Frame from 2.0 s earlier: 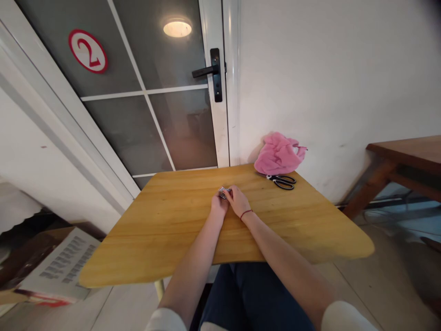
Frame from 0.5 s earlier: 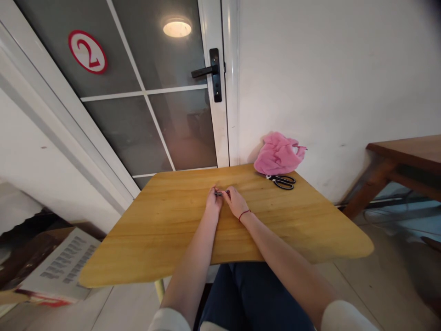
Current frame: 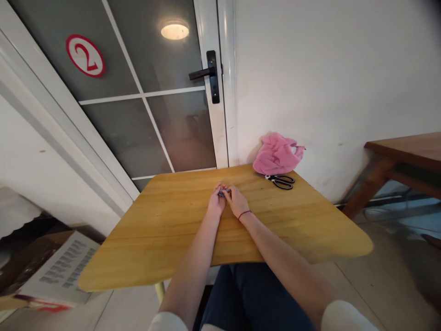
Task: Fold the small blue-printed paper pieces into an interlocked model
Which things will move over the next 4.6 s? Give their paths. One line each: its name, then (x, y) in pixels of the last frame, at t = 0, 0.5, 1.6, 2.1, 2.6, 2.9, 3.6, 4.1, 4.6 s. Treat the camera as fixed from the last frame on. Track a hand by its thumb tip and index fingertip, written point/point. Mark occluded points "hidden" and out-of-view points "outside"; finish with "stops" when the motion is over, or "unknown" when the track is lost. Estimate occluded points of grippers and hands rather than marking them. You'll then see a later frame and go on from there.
blue-printed folded paper pieces: (223, 192) (219, 193) (217, 192) (217, 193) (219, 195) (217, 195) (216, 194) (217, 195) (214, 196)
left hand: (220, 186)/(220, 183) (216, 187)/(215, 183) (209, 185)/(213, 184) (208, 184)/(212, 183) (214, 184)/(218, 185) (209, 184)/(213, 182) unknown

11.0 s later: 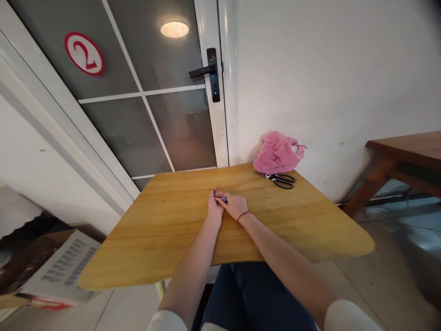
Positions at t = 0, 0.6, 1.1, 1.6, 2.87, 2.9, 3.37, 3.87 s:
left hand: (213, 185)/(216, 183) (206, 184)/(210, 182) (211, 184)/(216, 186) (201, 185)/(206, 183) (210, 188)/(216, 187) (209, 188)/(215, 186) (202, 187)/(207, 185) (212, 187)/(217, 187)

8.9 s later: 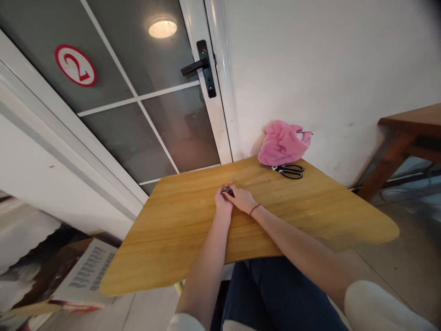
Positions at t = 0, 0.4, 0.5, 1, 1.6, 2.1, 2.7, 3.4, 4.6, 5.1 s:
blue-printed folded paper pieces: (227, 191) (228, 191) (228, 191) (222, 193) (226, 190) (222, 193) (225, 191) (222, 193) (213, 191) (209, 190)
right hand: (223, 193)/(229, 189) (224, 191)/(229, 189) (223, 191)/(229, 190) (221, 194)/(221, 192) (222, 193)/(226, 188) (220, 197)/(222, 192) (223, 190)/(227, 187) (220, 195)/(226, 192) (229, 186)/(229, 185) (229, 187)/(228, 186)

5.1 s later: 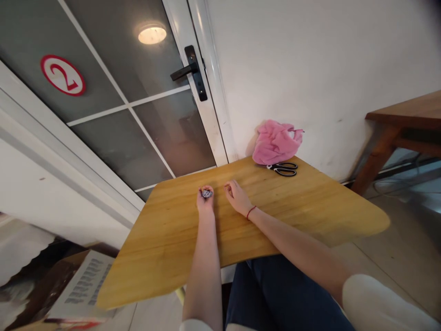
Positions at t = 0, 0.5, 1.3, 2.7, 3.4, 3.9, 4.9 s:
blue-printed folded paper pieces: (206, 193) (211, 192) (218, 191) (224, 190) stops
left hand: (196, 185)/(199, 182) (202, 183)/(205, 180) (210, 183)/(214, 180) (216, 182)/(220, 180) (216, 184)/(219, 182) unknown

